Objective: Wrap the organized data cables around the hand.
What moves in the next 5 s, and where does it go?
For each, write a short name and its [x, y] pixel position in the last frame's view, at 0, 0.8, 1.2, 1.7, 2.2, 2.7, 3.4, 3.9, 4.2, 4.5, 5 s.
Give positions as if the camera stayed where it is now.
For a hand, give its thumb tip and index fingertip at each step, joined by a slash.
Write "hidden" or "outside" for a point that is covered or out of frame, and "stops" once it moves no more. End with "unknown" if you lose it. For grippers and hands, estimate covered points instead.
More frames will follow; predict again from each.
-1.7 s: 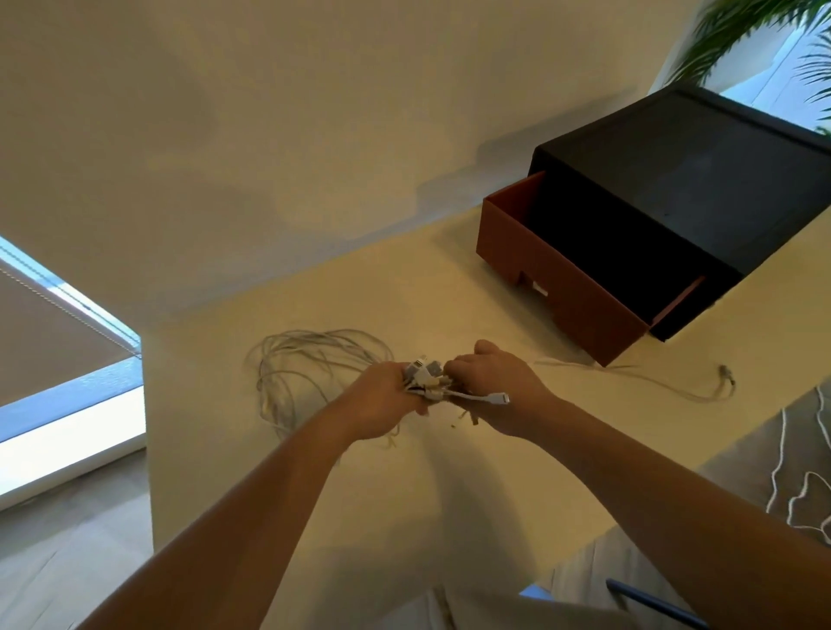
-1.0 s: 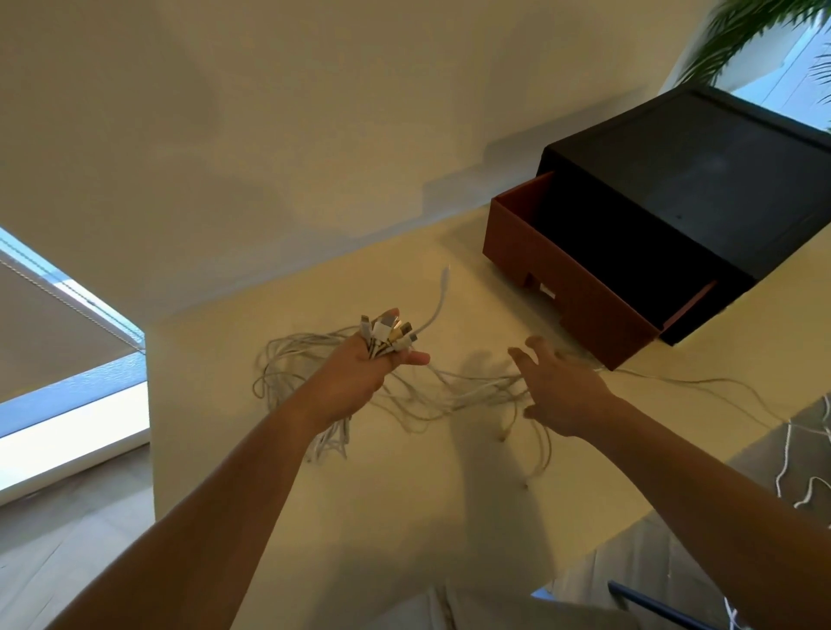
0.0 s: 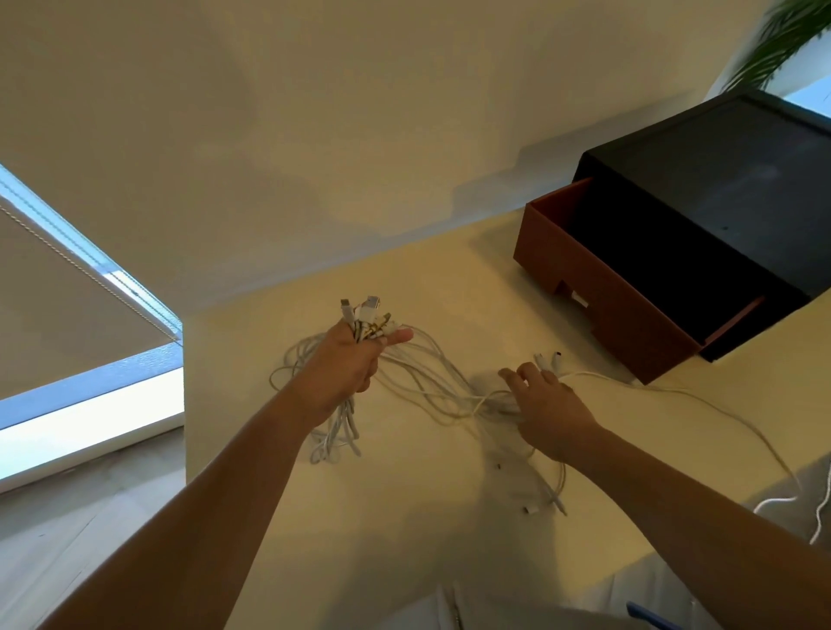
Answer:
bundle of white data cables: [409, 370] [362, 338] [340, 338] [326, 398] [310, 417] [292, 407] [293, 366] [302, 360] [322, 379] [324, 382] [301, 387]
left hand: [380, 340]/[400, 329] [300, 297]/[329, 321] [278, 291]/[293, 276] [151, 290]/[157, 293] [174, 313]/[176, 310] [239, 308]/[240, 330] [153, 288]/[148, 291] [152, 277]/[146, 274] [123, 264]/[121, 258] [119, 266]/[120, 259] [109, 262]/[105, 263]
right hand: [528, 416]/[500, 370] [514, 397]/[500, 337] [275, 439]/[289, 419] [361, 412]/[374, 406] [349, 434]/[332, 364] [299, 420]/[306, 412] [355, 366]/[337, 339] [358, 342]/[344, 333] [403, 373]/[393, 358] [405, 378]/[408, 366] [355, 376]/[346, 376]

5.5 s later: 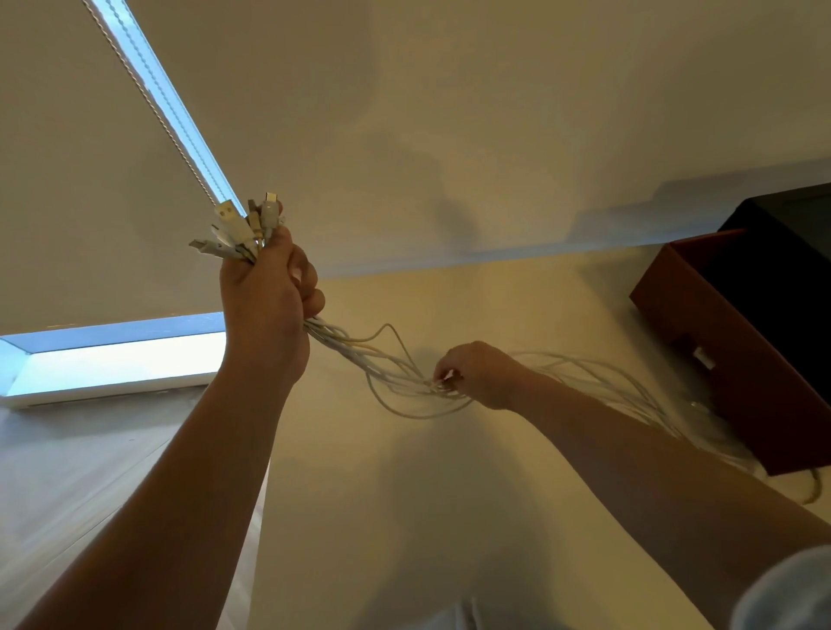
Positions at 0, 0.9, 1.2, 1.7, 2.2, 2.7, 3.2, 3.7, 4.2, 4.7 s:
bundle of white data cables: [409, 379] [400, 331] [404, 352] [449, 417] [444, 391] [459, 402] [472, 398] [465, 384] [487, 387] [487, 385]
left hand: [287, 224]/[295, 222] [252, 218]/[253, 208] [264, 226]/[263, 230] [433, 337]/[443, 332] [386, 296]/[399, 309] [385, 290]/[389, 271] [410, 299]/[404, 321] [373, 277]/[369, 308] [467, 313]/[455, 322] [469, 329]/[463, 344]
right hand: [448, 381]/[434, 378] [499, 316]/[498, 322] [498, 325]/[501, 332] [460, 322]/[453, 334] [524, 343]/[517, 351] [512, 333]/[509, 335] [481, 283]/[484, 284] [525, 320]/[522, 324] [458, 279]/[457, 272] [471, 234]/[476, 233]

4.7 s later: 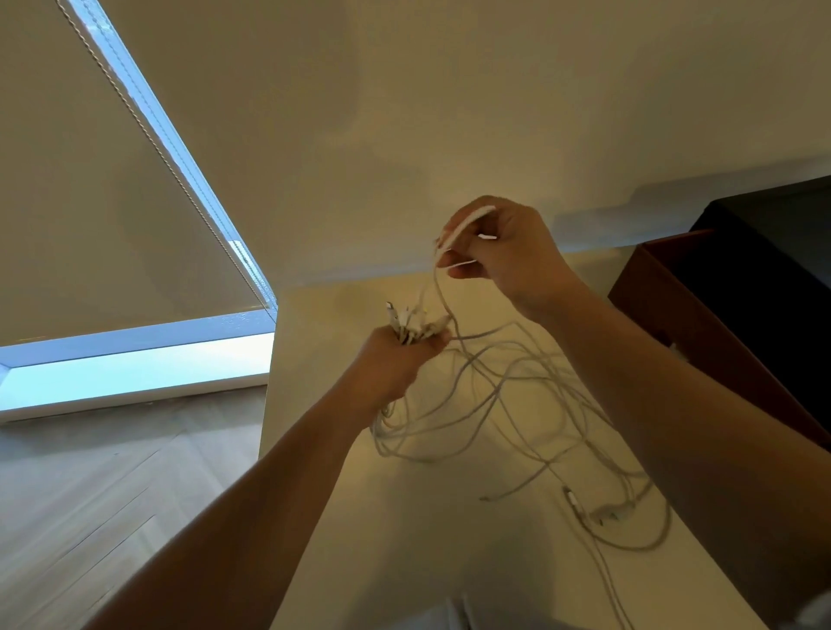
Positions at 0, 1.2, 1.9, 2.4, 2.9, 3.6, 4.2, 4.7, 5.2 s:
bundle of white data cables: [467, 383] [455, 358] [435, 393] [348, 389] [392, 353] [434, 433] [451, 380] [499, 392] [454, 434]
left hand: [449, 330]/[444, 345] [337, 275]/[331, 295] [333, 310]/[333, 245] [347, 253]/[366, 252] [254, 248]/[249, 250] [421, 379]/[431, 373] [473, 395]/[441, 421] [470, 405]/[457, 359] [470, 293]/[479, 337]
right hand: [448, 237]/[452, 236] [603, 278]/[579, 267] [494, 288]/[481, 211] [316, 423]/[315, 366] [456, 363]/[476, 368] [380, 367]/[389, 304] [451, 274]/[473, 322] [540, 262]/[579, 296] [449, 327]/[410, 303]

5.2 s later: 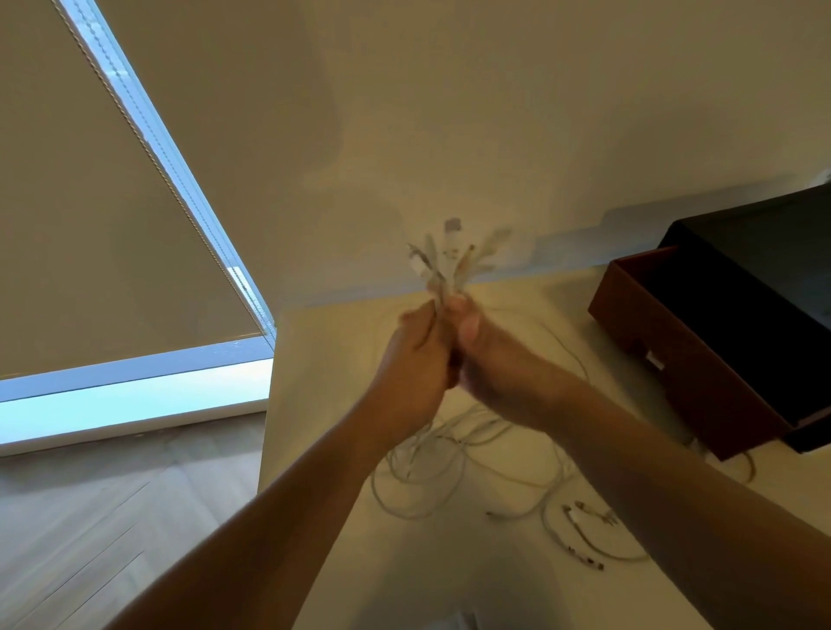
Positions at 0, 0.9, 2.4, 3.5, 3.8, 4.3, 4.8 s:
bundle of white data cables: [448, 422] [455, 361] [406, 373] [416, 380] [416, 378] [417, 376] [408, 378]
left hand: [458, 298]/[467, 336] [433, 387]/[396, 424] [378, 316]/[379, 337] [319, 255]/[344, 288] [317, 256]/[340, 287] [297, 241]/[319, 274] [291, 227]/[316, 262]
right hand: [440, 323]/[406, 311] [466, 348]/[498, 351] [415, 391]/[428, 407] [434, 359]/[433, 357] [443, 340]/[441, 339] [446, 377]/[467, 379] [430, 415]/[427, 385]

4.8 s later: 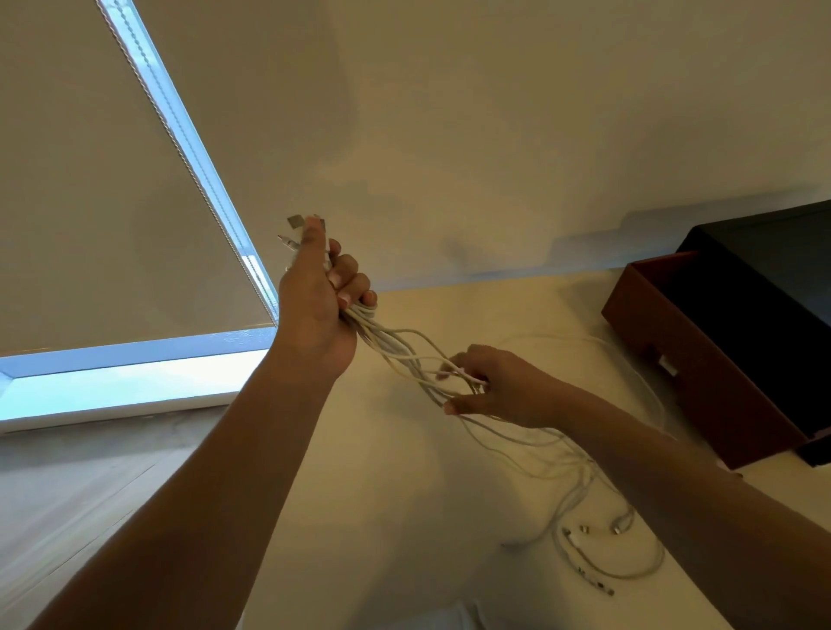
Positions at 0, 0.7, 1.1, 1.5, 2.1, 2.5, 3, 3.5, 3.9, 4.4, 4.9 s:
bundle of white data cables: [422, 370] [435, 355] [426, 366] [440, 368] [415, 410] [383, 360] [431, 353] [444, 357] [397, 376] [402, 344] [411, 364]
left hand: [315, 215]/[338, 250] [285, 200]/[309, 239] [243, 191]/[264, 227] [260, 200]/[277, 236] [311, 200]/[332, 238] [329, 214]/[343, 250] [292, 194]/[307, 234] [268, 188]/[289, 226] [325, 217]/[341, 251] [286, 195]/[301, 236] [367, 240]/[377, 284]
right hand: [442, 408]/[439, 378] [489, 355]/[492, 362] [563, 335]/[552, 349] [600, 262]/[580, 253] [410, 386]/[404, 290] [355, 371]/[376, 394] [464, 377]/[492, 398] [541, 400]/[553, 413] [375, 396]/[392, 311] [417, 364]/[430, 373] [454, 368]/[457, 383]

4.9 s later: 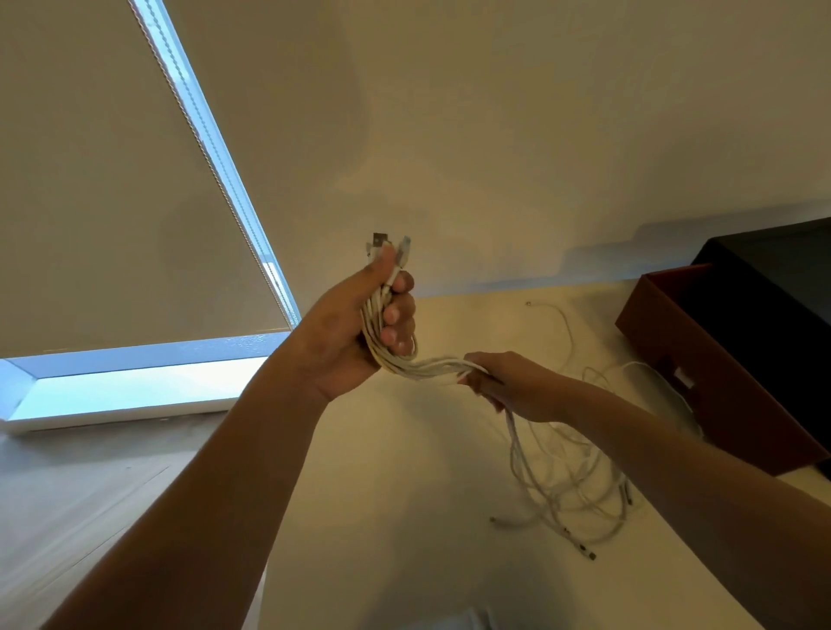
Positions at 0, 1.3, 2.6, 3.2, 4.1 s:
bundle of white data cables: [428, 369] [428, 395] [456, 393] [447, 353] [451, 335]
left hand: [391, 249]/[400, 291] [417, 270]/[432, 355] [433, 339]/[487, 422] [418, 303]/[437, 344] [421, 273]/[441, 294]
right hand: [469, 374]/[472, 389] [448, 411]/[469, 418] [467, 357]/[471, 371] [474, 381]/[457, 366] [502, 404]/[517, 396]

